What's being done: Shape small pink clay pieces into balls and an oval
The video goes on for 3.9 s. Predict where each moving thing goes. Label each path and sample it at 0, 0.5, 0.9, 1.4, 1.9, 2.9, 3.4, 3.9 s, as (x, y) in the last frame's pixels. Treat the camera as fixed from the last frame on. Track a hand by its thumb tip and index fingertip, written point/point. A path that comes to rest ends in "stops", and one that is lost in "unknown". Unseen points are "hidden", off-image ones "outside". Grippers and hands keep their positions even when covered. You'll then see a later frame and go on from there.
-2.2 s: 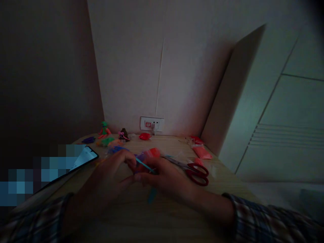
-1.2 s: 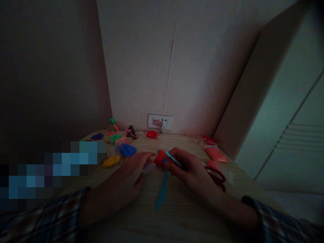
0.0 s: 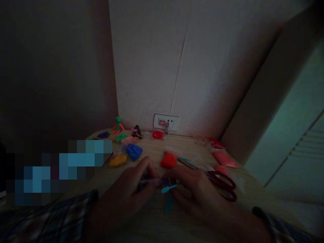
small light-blue sculpting tool: (173, 187) (164, 195) (173, 188) (179, 184) (188, 183) (178, 210) (185, 219) (193, 230)
bag of purple clay: (154, 182) (145, 176) (147, 177) (149, 187) (167, 166) (165, 166) (173, 174) (171, 172)
left hand: (157, 180)/(154, 185) (155, 168)/(149, 176) (160, 180)/(159, 169) (163, 182)/(164, 168) (165, 181)/(165, 183) (165, 186)/(161, 214) (179, 210)/(175, 232) (156, 183)/(163, 203)
right hand: (171, 187)/(162, 188) (163, 196)/(162, 199) (162, 193)/(160, 188) (162, 188)/(163, 192) (168, 181)/(177, 191) (180, 206)/(170, 212) (153, 219)/(154, 204) (178, 207)/(193, 228)

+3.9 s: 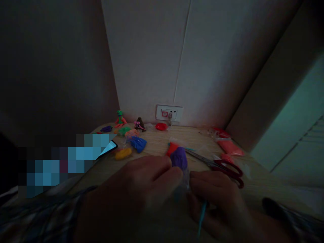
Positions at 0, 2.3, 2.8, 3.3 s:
small light-blue sculpting tool: (202, 215) (195, 184) (196, 159) (165, 128)
bag of purple clay: (179, 162) (162, 171) (168, 172) (158, 135)
right hand: (186, 194)/(203, 213) (178, 181)/(166, 163) (174, 155)/(189, 163) (158, 134)/(160, 129)

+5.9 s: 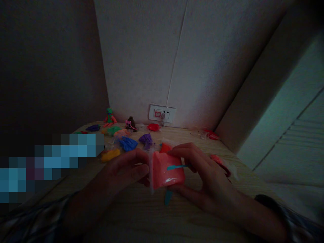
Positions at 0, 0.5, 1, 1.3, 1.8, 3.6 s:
small light-blue sculpting tool: (178, 167) (175, 175) (159, 175) (161, 185) (167, 187) (176, 187)
bag of pink clay: (166, 169) (165, 171) (160, 164) (161, 162) (163, 169) (162, 170)
right hand: (164, 181)/(166, 160) (164, 183)/(164, 161) (150, 185)/(157, 179) (163, 182)/(154, 188) (166, 189)/(158, 203) (158, 192)/(159, 209)

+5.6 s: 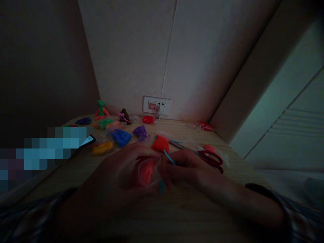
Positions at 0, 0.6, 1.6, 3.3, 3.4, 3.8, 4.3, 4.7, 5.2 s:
small light-blue sculpting tool: (170, 158) (180, 152) (161, 171) (154, 186) (155, 185) (169, 154) (168, 158) (155, 177) (162, 166)
bag of pink clay: (144, 172) (141, 175) (142, 170) (143, 175) (142, 174) (136, 162) (125, 151) stops
small pink clay piece: hidden hidden hidden (146, 186) (146, 183) (162, 148) (160, 154) (146, 178) (143, 177)
left hand: (161, 179)/(159, 160) (158, 194)/(156, 167) (155, 178)/(158, 163) (160, 178)/(153, 177) (159, 177)/(152, 176) (142, 162)/(151, 158) (125, 154)/(143, 146) (147, 171)/(150, 178) (139, 174)/(147, 186)
right hand: (146, 167)/(170, 187) (172, 135)/(174, 161) (173, 167)/(166, 184) (147, 189)/(169, 204) (143, 183)/(168, 203) (159, 152)/(175, 176) (166, 160)/(166, 179) (163, 177)/(161, 194) (169, 171)/(173, 183)

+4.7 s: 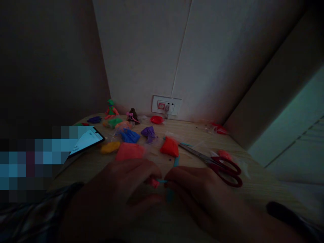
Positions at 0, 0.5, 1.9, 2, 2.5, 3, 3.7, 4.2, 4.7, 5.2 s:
small light-blue sculpting tool: (163, 182) (171, 170) (161, 191) (161, 190) (175, 173) (176, 171) (172, 161) (174, 164) (176, 166) (178, 168)
small pink clay piece: (154, 182) (151, 181) hidden hidden (152, 191) hidden hidden (153, 192) (153, 190) (154, 196)
left hand: (156, 176)/(158, 183) (147, 178)/(155, 191) (149, 183)/(159, 189) (148, 176)/(159, 190) (158, 184)/(152, 199) (150, 176)/(155, 195) (153, 171)/(149, 198) (157, 186)/(157, 205) (152, 188)/(161, 201) (153, 189)/(159, 205)
right hand: (173, 183)/(170, 202) (178, 176)/(182, 189) (177, 183)/(174, 206) (178, 182)/(172, 203) (187, 170)/(185, 184) (187, 168)/(183, 181) (181, 162)/(180, 173) (183, 163)/(180, 171) (186, 162)/(182, 174) (187, 167)/(185, 177)

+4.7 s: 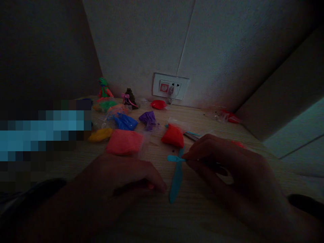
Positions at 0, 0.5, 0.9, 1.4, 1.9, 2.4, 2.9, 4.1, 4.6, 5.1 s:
small light-blue sculpting tool: (180, 159) (183, 162) (171, 195) (161, 196) (163, 197) (161, 198) (162, 200) hidden hidden (164, 203)
small pink clay piece: (150, 186) (152, 194) (154, 194) (153, 200) (153, 201) (152, 201) (153, 204) hidden hidden (155, 218)
left hand: (149, 183)/(160, 199) (151, 184)/(157, 206) (146, 186)/(156, 196) (146, 194)/(155, 202) (148, 182)/(152, 204) (151, 176)/(153, 201) (149, 179)/(159, 203) (145, 181)/(159, 198) (152, 192)/(166, 209) (150, 210)/(168, 202)
right hand: (194, 155)/(188, 170) (195, 162)/(192, 175) (185, 184)/(183, 206) (180, 190)/(177, 211) (172, 184)/(173, 213) (172, 186)/(174, 212) (171, 192)/(171, 213) unknown

